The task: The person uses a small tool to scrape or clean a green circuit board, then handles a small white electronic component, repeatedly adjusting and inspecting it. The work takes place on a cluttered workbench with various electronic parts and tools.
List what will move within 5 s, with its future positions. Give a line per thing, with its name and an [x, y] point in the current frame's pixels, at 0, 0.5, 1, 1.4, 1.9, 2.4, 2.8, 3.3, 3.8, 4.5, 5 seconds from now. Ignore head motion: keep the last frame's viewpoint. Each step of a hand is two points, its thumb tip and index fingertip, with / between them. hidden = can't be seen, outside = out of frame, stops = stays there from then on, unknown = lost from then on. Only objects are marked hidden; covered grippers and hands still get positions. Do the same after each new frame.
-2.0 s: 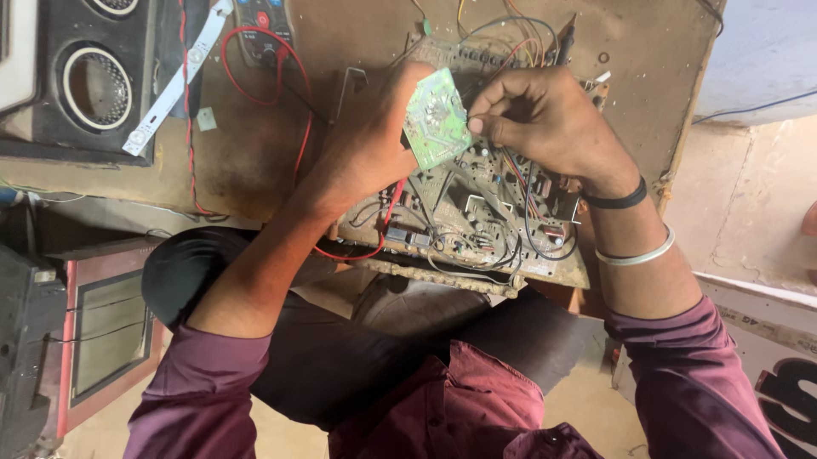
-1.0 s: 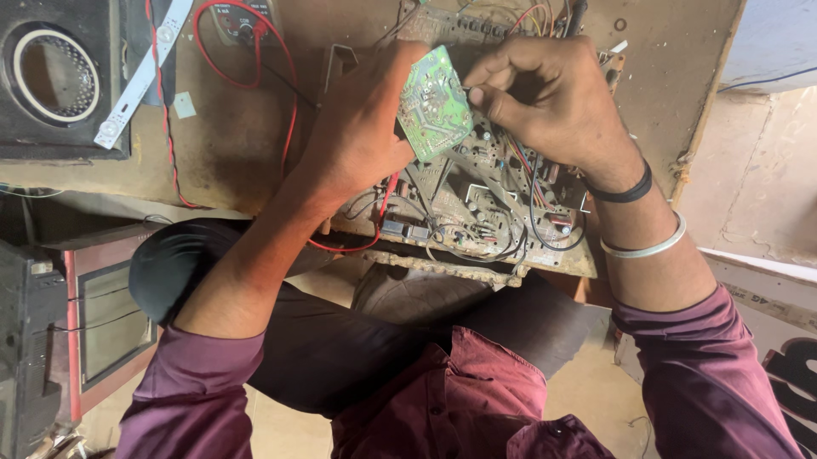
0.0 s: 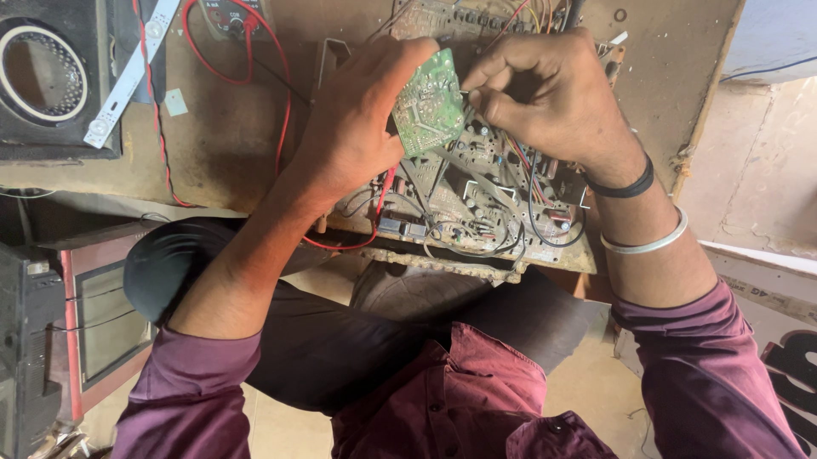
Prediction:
small green circuit board: [429, 103] [428, 103] [426, 103] [435, 106] [404, 127] [397, 131] stops
thin black wire: [466, 96] [466, 95] [465, 96] [469, 94] [445, 134] [441, 148] stops
left hand: [402, 119]/[431, 48] [399, 120]/[433, 43] [413, 118]/[429, 45] [428, 173]/[428, 49] [435, 104]/[422, 93] [431, 112]/[416, 101] [435, 108]/[417, 99] [433, 113]/[413, 102] [433, 111]/[415, 101] [426, 96]/[411, 94] [426, 102]/[412, 98]
right hand: [484, 93]/[471, 88] [483, 90]/[474, 88] [480, 89]/[475, 89] [483, 90]/[479, 88] [455, 122]/[458, 112] [448, 136]/[458, 128] [447, 145]/[456, 140] [443, 140]/[458, 139] [444, 141]/[455, 137] [446, 126]/[456, 116] [446, 139]/[461, 128]

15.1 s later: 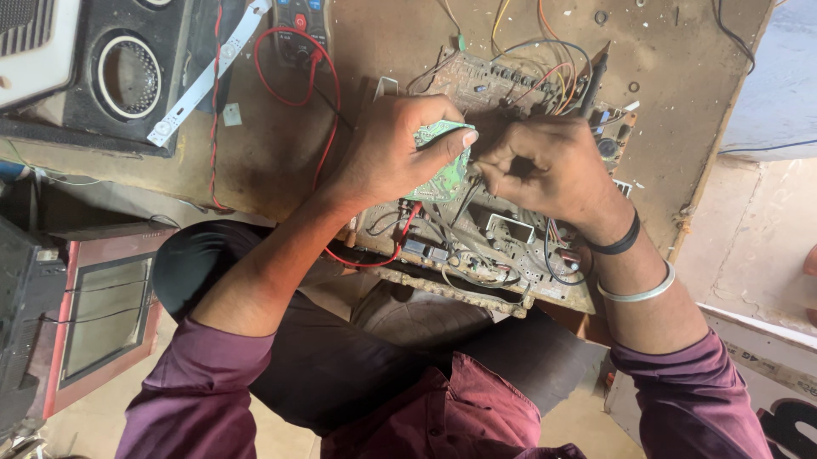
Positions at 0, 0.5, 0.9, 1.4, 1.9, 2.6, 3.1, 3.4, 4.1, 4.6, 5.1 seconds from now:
small green circuit board: [438, 161] [439, 159] [442, 145] [443, 146] [444, 148] [443, 150] [444, 151] [439, 156] [439, 172] [438, 173] [442, 129]
left hand: [474, 137]/[459, 132] [475, 136]/[459, 133] [470, 133]/[455, 118] [471, 135]/[454, 119] [472, 134]/[455, 118] [470, 136]/[454, 118] [469, 137]/[453, 120] [452, 100]/[425, 127] [463, 118]/[428, 147] [462, 120]/[425, 148] [443, 102]/[449, 82]
right hand: [482, 169]/[499, 167] [486, 169]/[501, 166] [489, 156]/[511, 156] [489, 158]/[513, 156] [489, 160]/[511, 160] [489, 166]/[504, 164] [490, 166]/[504, 164] [488, 170]/[502, 166] [491, 159]/[510, 160] [485, 157]/[507, 158] [489, 169]/[500, 163]

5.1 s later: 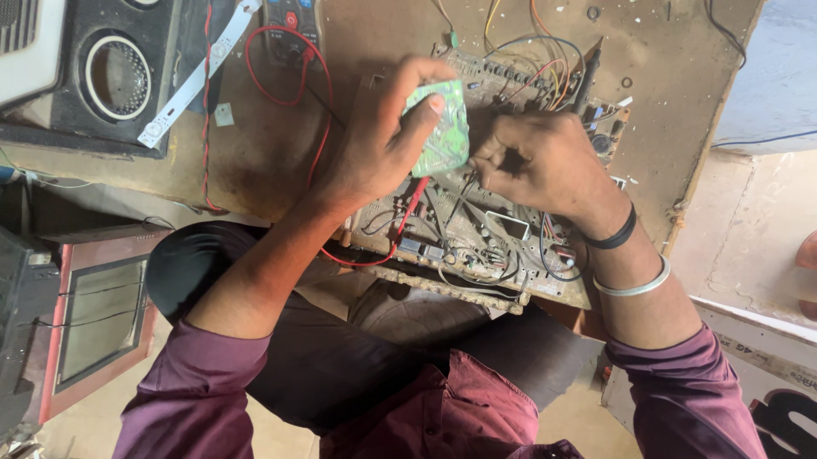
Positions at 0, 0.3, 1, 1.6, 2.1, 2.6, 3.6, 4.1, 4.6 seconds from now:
small green circuit board: [435, 128] [433, 120] [445, 136] [454, 119] [460, 105] [464, 124] [448, 112] [475, 72] [475, 77]
thin black wire: [474, 175] [464, 188] [474, 173] [480, 164] [491, 143] [484, 150] [469, 196] [502, 138] [498, 139]
left hand: [436, 101]/[442, 79] [438, 114]/[432, 53] [430, 126]/[445, 61] [450, 119]/[451, 67] [469, 168]/[436, 30] [462, 166]/[463, 54] [447, 152]/[442, 75] [450, 132]/[460, 107] [453, 139]/[419, 41]
right hand: [484, 167]/[495, 161] [471, 182]/[476, 174] [479, 165]/[488, 156] [487, 151]/[490, 146] [500, 127]/[507, 124] [489, 130]/[502, 125] [485, 199]/[482, 192] [516, 126]/[522, 121] [506, 126]/[517, 124]

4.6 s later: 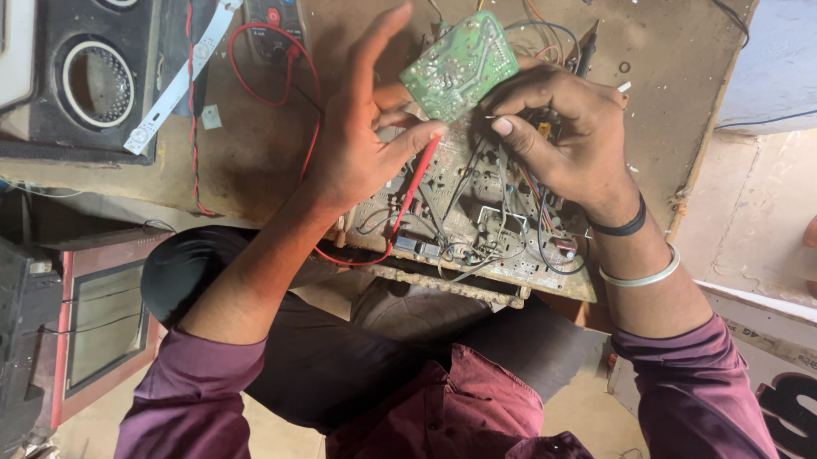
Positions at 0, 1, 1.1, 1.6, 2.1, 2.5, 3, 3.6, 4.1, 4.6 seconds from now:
small green circuit board: [460, 68] [448, 118] [445, 127] [431, 116] [435, 115] [433, 116] [435, 119] [432, 122] stops
thin black wire: [486, 131] [477, 148] [475, 155] [470, 154] [474, 152] [467, 162] [465, 160] [461, 169] stops
left hand: [440, 133]/[399, 33] [455, 179]/[426, 50] [453, 193]/[430, 49] [450, 170]/[430, 55] [453, 170]/[434, 58] [446, 173]/[439, 56] [445, 174]/[442, 70] stops
right hand: [494, 118]/[506, 115] [489, 136]/[494, 131] [481, 145]/[487, 139] [477, 141]/[487, 134] [479, 140]/[488, 135] [473, 150]/[484, 150] [470, 149]/[484, 146] [466, 160]/[479, 159] [467, 157]/[488, 153] [467, 160]/[478, 155]

